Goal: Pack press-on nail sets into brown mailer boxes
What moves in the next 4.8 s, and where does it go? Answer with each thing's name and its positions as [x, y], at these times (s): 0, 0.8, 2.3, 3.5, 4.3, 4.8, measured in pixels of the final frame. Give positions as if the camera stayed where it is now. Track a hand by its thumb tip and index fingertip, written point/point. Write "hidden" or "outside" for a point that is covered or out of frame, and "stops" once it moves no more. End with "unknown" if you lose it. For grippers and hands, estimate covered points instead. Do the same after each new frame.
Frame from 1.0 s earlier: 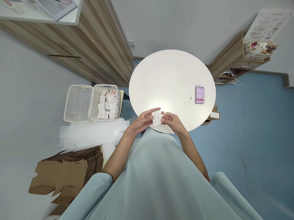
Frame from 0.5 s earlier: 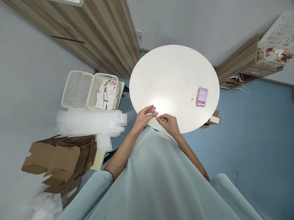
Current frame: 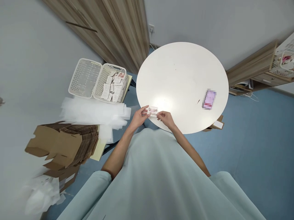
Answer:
press-on nail card: [153, 111] [147, 108] stops
clear plastic case: hidden hidden hidden [129, 103] [160, 114] [148, 117]
right hand: [157, 114]/[157, 116] [150, 112]/[149, 111] [102, 104]/[106, 105] [133, 105]/[138, 105] [157, 120]/[161, 107] [146, 123]/[150, 111]

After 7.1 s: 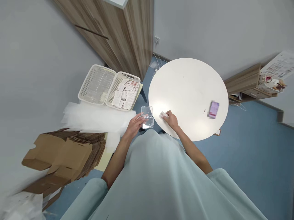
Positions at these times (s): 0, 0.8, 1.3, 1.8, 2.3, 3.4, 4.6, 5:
press-on nail card: [163, 115] [172, 117] [172, 121] [170, 123] [174, 118] [167, 115] [159, 114] [159, 114]
clear plastic case: [147, 118] [170, 113] [171, 116] [171, 117] [173, 117] [167, 115] [159, 114] [159, 114]
left hand: [145, 118]/[144, 112] [166, 113]/[166, 107] [168, 114]/[169, 109] [167, 115]/[168, 112] [170, 113]/[171, 110] [163, 117]/[161, 112] [135, 122]/[134, 118] [106, 122]/[102, 118]
right hand: [164, 117]/[166, 114] [172, 117]/[172, 114] [177, 115]/[177, 112] [182, 108]/[177, 109] [179, 124]/[178, 121] [170, 119]/[169, 123] [150, 116]/[151, 118] [123, 121]/[125, 122]

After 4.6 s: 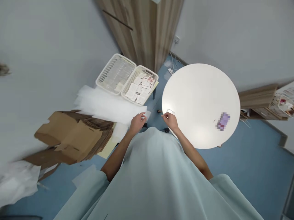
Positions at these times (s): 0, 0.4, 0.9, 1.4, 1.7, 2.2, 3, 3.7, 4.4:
white foam wrap sheet: hidden hidden hidden [101, 108] [117, 109] [166, 104] [195, 118] [191, 111] [192, 109]
left hand: [146, 117]/[146, 113] [118, 112]/[115, 107] [118, 111]/[119, 109] [117, 116]/[121, 115] [127, 116]/[124, 111] [166, 112]/[164, 107] [197, 123]/[197, 120] [179, 115]/[181, 113] [183, 118]/[186, 112]
right hand: [162, 115]/[163, 117] [136, 114]/[137, 116] [133, 117]/[134, 118] [119, 111]/[125, 109] [129, 110]/[131, 112] [174, 119]/[174, 120] [201, 123]/[200, 122] [200, 119]/[202, 118] [199, 114]/[199, 117]

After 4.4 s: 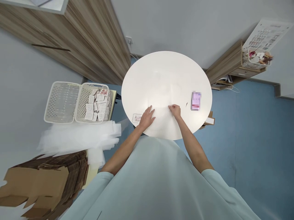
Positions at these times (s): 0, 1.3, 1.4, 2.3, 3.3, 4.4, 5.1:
press-on nail card: [137, 118] [142, 121] [146, 121] hidden hidden hidden hidden
clear plastic case: [137, 118] [142, 121] [146, 121] [159, 122] [158, 125] [161, 127] [159, 120]
left hand: [154, 116]/[154, 109] [140, 126]/[142, 117] [144, 126]/[145, 116] [156, 126]/[158, 117] [152, 121]/[152, 122] [156, 132]/[161, 123] [157, 125]/[154, 117]
right hand: [168, 105]/[170, 108] [173, 123]/[174, 122] [173, 124]/[174, 122] [166, 124]/[165, 125] [162, 122]/[164, 122] [166, 124]/[165, 126] [164, 121]/[162, 118]

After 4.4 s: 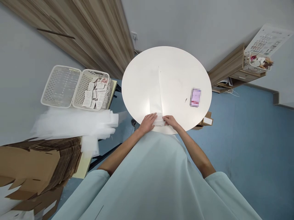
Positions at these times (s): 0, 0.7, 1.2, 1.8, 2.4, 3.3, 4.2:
clear plastic case: [158, 120] [157, 112] [156, 108] hidden hidden hidden hidden
left hand: [153, 125]/[158, 116] [154, 117]/[152, 110] [153, 110]/[148, 104] [156, 111]/[156, 105] [154, 115]/[153, 115] [153, 110]/[155, 103] [153, 112]/[150, 116]
right hand: [163, 118]/[162, 119] [162, 114]/[160, 111] [160, 109]/[161, 107] [159, 114]/[156, 107] [159, 115]/[159, 113] [157, 112]/[156, 105] [160, 113]/[159, 112]

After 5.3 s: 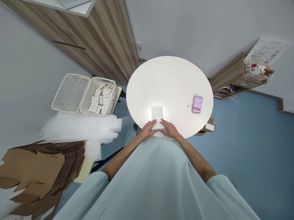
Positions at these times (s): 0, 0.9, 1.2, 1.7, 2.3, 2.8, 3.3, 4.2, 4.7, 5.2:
white foam wrap sheet: [157, 117] [155, 113] [157, 116] [162, 113] [156, 114] [141, 117] [134, 120] [120, 130] stops
flat brown mailer box: [30, 173] [30, 173] [30, 173] [30, 173] [30, 173] [30, 173] [30, 173] [30, 173] [26, 175] outside
left hand: [158, 129]/[158, 121] [154, 114]/[151, 112] [152, 116]/[153, 114] [160, 115]/[158, 113] [151, 117]/[151, 111] [137, 119]/[138, 113] [120, 123]/[121, 117] [58, 175]/[60, 170] [52, 176]/[61, 169] outside
right hand: [160, 129]/[159, 122] [158, 118]/[156, 114] [157, 123]/[156, 118] [167, 112]/[166, 116] [159, 117]/[159, 114] [146, 118]/[146, 115] [138, 119]/[139, 116] [59, 171]/[56, 170] [67, 172]/[68, 172] [53, 180]/[57, 177]

